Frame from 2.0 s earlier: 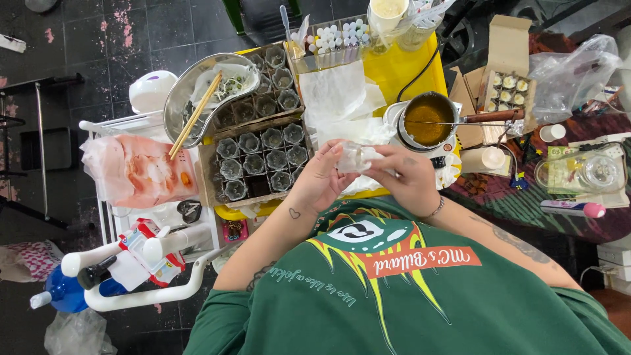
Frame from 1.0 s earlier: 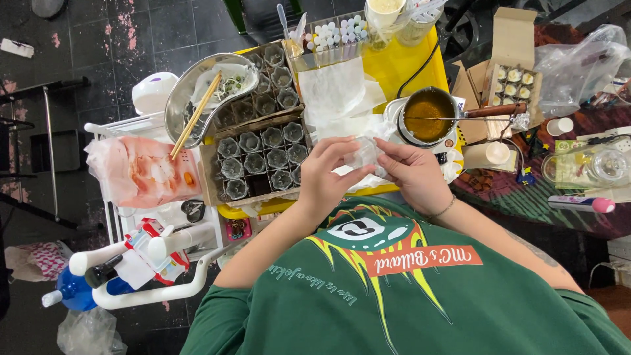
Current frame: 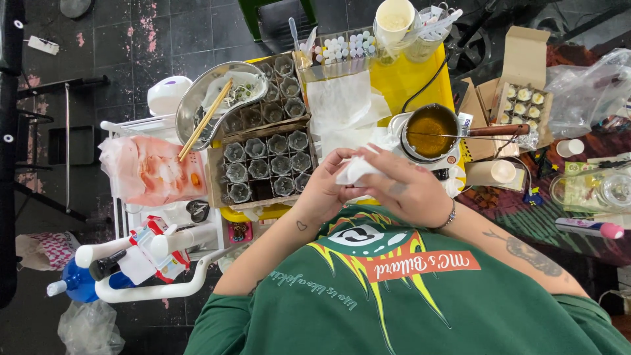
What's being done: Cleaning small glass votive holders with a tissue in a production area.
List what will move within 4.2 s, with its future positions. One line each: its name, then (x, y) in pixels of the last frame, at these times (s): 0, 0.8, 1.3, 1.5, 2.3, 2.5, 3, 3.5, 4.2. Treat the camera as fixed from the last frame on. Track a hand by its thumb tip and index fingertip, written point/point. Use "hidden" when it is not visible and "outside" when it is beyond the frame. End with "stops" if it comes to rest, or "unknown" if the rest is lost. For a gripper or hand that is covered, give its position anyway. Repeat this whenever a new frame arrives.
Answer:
crumpled white tissue: (355, 171) (358, 170) (370, 167) (361, 163) (368, 166) (368, 167) (342, 174) (351, 182) (388, 177)
left hand: (355, 176)/(355, 156) (362, 190)/(329, 137) (365, 192)/(330, 149) (363, 194)/(321, 141) (357, 192)/(329, 143) (363, 191)/(327, 137) (358, 188)/(333, 139) (358, 189)/(331, 138) (352, 195)/(319, 142)
right hand: (369, 192)/(361, 175) (372, 184)/(364, 175) (369, 183)/(363, 158) (369, 195)/(371, 175) (379, 177)/(373, 155) (372, 183)/(370, 161) (359, 196)/(346, 177) (366, 206)/(361, 189) (415, 189)/(390, 178)

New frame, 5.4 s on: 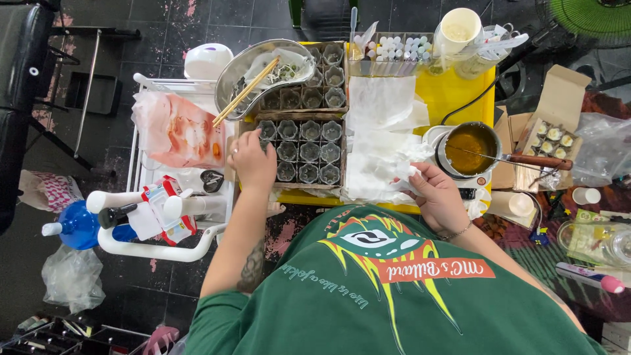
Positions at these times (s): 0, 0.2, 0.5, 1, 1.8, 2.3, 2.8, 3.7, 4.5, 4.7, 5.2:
crumpled white tissue: (409, 176) (411, 177) (413, 180) (412, 179) (415, 184) (465, 200) (476, 191) (479, 186) (485, 186) (487, 187) (489, 190)
small clear glass votive holder: (266, 130) (266, 130) (265, 128) (268, 126) (352, 159) (450, 141) (488, 148) (480, 146) (472, 153) (476, 150) (478, 151)
left hand: (270, 144)/(258, 130) (273, 137)/(256, 123) (271, 137)/(254, 124) (275, 138)/(260, 130) (332, 157)/(348, 151) (431, 156)/(426, 135) (471, 161)/(463, 139) (457, 134)/(453, 141) (455, 140)/(452, 145) (460, 138)/(458, 143) (459, 136)/(458, 144)
right hand: (414, 176)/(410, 166) (418, 177)/(413, 168) (421, 180)/(415, 172) (420, 181)/(415, 173) (423, 183)/(414, 176) (452, 193)/(472, 162) (460, 183)/(488, 149) (466, 185)/(486, 155) (473, 182)/(482, 151) (474, 184)/(484, 152) (475, 187)/(483, 152)

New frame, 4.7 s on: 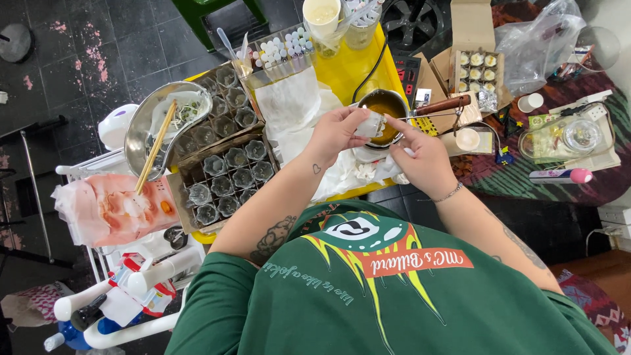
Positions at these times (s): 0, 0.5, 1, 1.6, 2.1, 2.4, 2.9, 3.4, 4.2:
crumpled white tissue: (403, 150) (407, 152) (411, 153) (407, 168) (407, 168) (402, 167) (399, 167) (404, 177) (335, 142)
small clear glass votive holder: (369, 124) (369, 125) (372, 125) (377, 125) (378, 131) (378, 131) (368, 122) (365, 128) (326, 149)
left hand: (365, 112)/(369, 116) (364, 111)/(369, 117) (366, 113)/(368, 118) (378, 138)/(376, 115) (378, 150)/(381, 129) (378, 149)/(382, 128) (371, 138)/(366, 113) (361, 132)/(362, 112) (313, 143)/(327, 137)
right hand: (391, 151)/(388, 118) (393, 154)/(385, 119) (398, 151)/(397, 121) (407, 149)/(398, 126) (407, 149)/(399, 133) (404, 149)/(397, 134) (402, 159)/(396, 123) (410, 165)/(418, 131) (347, 162)/(336, 143)

